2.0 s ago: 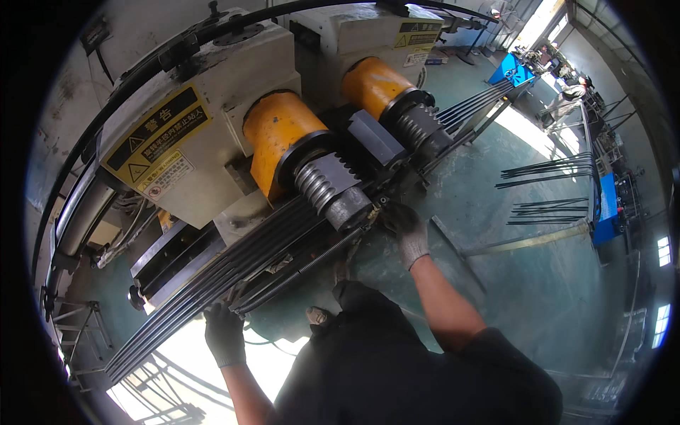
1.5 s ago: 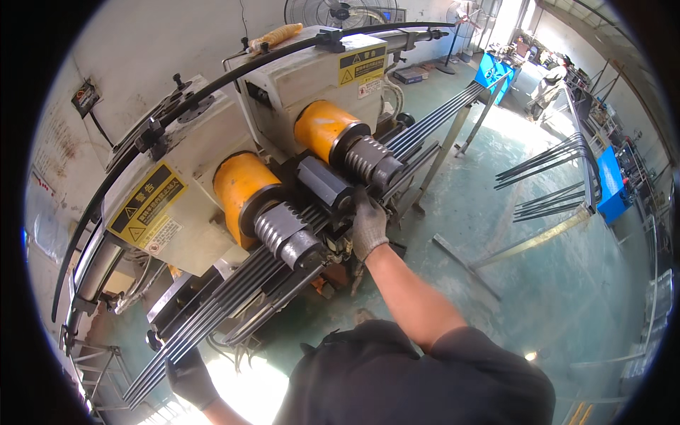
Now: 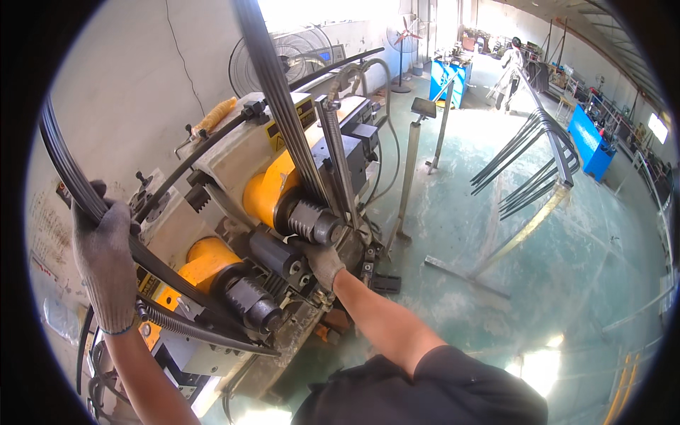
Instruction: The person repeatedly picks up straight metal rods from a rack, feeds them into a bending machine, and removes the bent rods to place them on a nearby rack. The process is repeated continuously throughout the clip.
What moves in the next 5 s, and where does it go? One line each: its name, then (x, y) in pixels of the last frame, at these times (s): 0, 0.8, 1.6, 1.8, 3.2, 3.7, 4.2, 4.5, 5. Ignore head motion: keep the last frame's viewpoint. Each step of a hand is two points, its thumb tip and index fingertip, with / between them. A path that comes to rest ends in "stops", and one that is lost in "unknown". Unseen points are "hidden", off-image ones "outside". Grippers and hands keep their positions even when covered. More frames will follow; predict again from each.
bundle of dark metal rods: (294, 266) (294, 261) (295, 265) (295, 266) (292, 284) (426, 304) (582, 222) (565, 191) hidden
left hand: (116, 201)/(106, 192) (121, 207)/(110, 188) (82, 165)/(79, 160) (90, 192)/(86, 179) (89, 236)/(91, 241) (158, 422)/(143, 400) (448, 357)/(447, 348) (485, 313)/(476, 310) (472, 368)/(460, 370)
right hand: (294, 240)/(294, 238) (294, 242)/(295, 238) (295, 242)/(295, 239) (297, 245)/(295, 246) (298, 253)/(292, 252) (420, 273)/(416, 276) (575, 196)/(575, 197) (563, 167)/(564, 170) (523, 216)/(523, 206)

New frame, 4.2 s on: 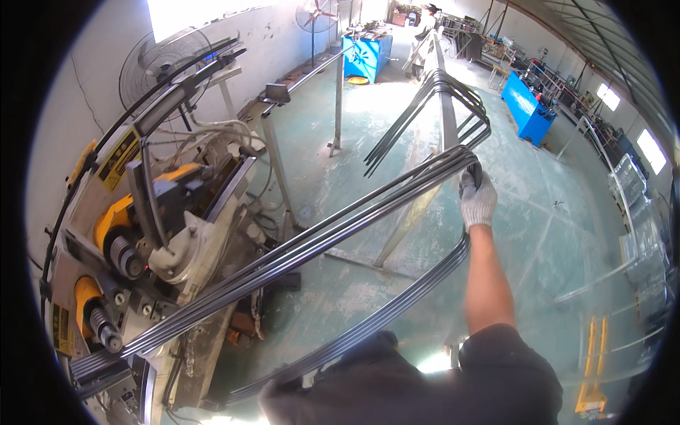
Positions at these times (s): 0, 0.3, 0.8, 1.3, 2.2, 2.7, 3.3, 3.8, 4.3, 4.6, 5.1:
bundle of dark metal rods: (467, 212) (467, 163) hidden hidden hidden hidden hidden hidden hidden hidden hidden
left hand: (283, 380)/(286, 369) (327, 333)/(325, 326) (331, 389)/(324, 387) outside unknown
right hand: (464, 173)/(467, 173) (462, 134)/(465, 138) (401, 201)/(403, 189) (295, 337)/(289, 333) outside unknown

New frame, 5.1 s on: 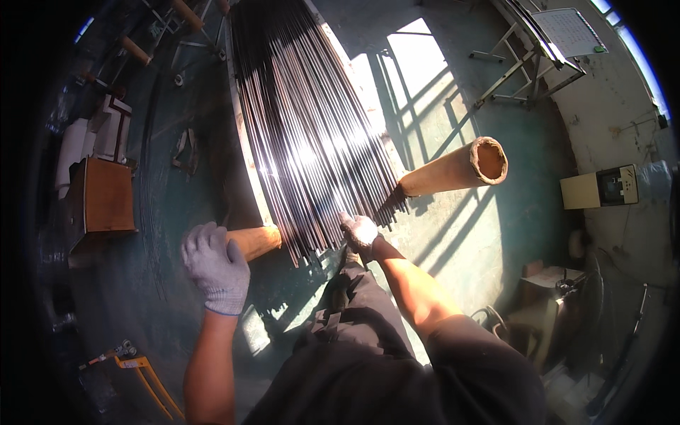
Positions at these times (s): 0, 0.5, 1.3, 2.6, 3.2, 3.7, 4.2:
bundle of dark metal rods: (308, 127) (361, 263) (494, 418) outside outside outside outside
left hand: (235, 244)/(227, 235) (355, 278)/(358, 279) (543, 416)/(539, 417) (560, 401)/(560, 398) (565, 385)/(572, 379) (561, 404)/(562, 402) (557, 410)/(557, 408)
right hand: (340, 219)/(344, 235) outside outside outside outside outside outside

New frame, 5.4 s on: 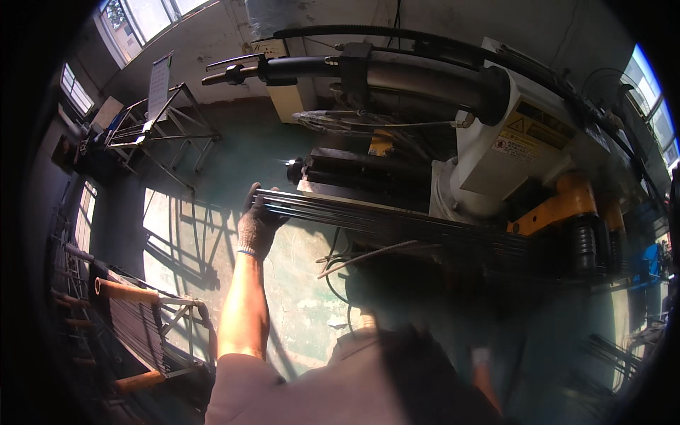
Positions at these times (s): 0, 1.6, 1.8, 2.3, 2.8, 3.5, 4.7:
bundle of dark metal rods: (467, 239) (513, 248) (538, 248) (552, 241) stops
left hand: (261, 195)/(260, 184) (427, 278)/(427, 267) (412, 250)/(412, 247) (387, 206)/(400, 192) (488, 85)/(460, 72) (658, 171)/(651, 146) (657, 173)/(650, 149)
right hand: (469, 348)/(470, 342) (531, 296)/(530, 293) (585, 278)/(580, 270) (591, 255)/(585, 248) (592, 244)/(587, 238) (587, 239)/(585, 237) (584, 238)/(583, 237)

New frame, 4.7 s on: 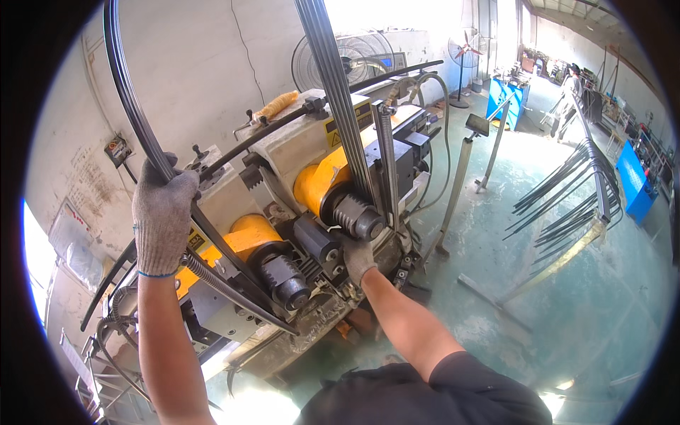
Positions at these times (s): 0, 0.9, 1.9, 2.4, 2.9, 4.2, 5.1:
bundle of dark metal rods: (327, 261) (326, 269) (320, 277) (381, 307) (590, 275) hidden hidden
left hand: (188, 173)/(177, 164) (165, 186)/(163, 176) (161, 189)/(153, 187) (143, 317)/(132, 297) (437, 371)/(438, 359) outside unknown
right hand: (335, 232)/(337, 230) (338, 242)/(334, 242) (331, 251)/(332, 246) (386, 282)/(382, 281) (596, 245)/(595, 247) (445, 344)/(441, 339) outside

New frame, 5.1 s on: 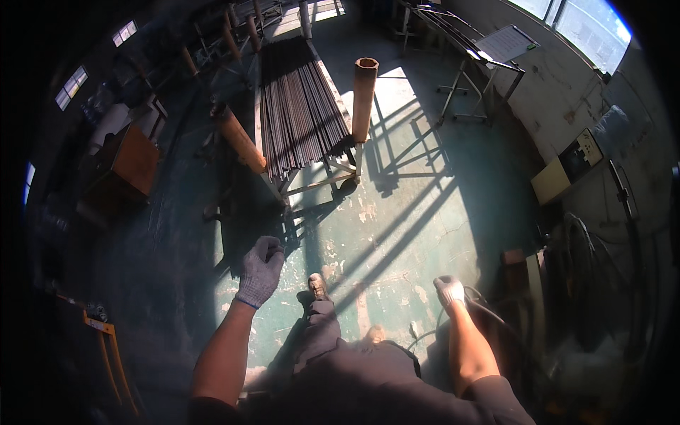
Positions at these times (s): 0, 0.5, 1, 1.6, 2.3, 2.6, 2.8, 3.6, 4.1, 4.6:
bundle of dark metal rods: hidden hidden hidden (315, 112) (311, 98) (312, 97) (320, 112) (385, 257) (503, 387) (553, 422)
left hand: (279, 253)/(276, 245) (227, 108)/(222, 105) (237, 102)/(232, 101) (236, 98)/(230, 103) (232, 99)/(226, 104) (239, 99)/(236, 100) (268, 118)/(266, 118) (383, 153)/(385, 155) (527, 320)/(535, 311) (577, 310)/(580, 309)
right hand: (436, 282)/(440, 283) (372, 226)/(380, 228) (329, 149)/(345, 139) (326, 150)/(335, 148) (326, 130)/(329, 139) (329, 141)/(334, 153) (341, 188)/(352, 203) outside outside outside

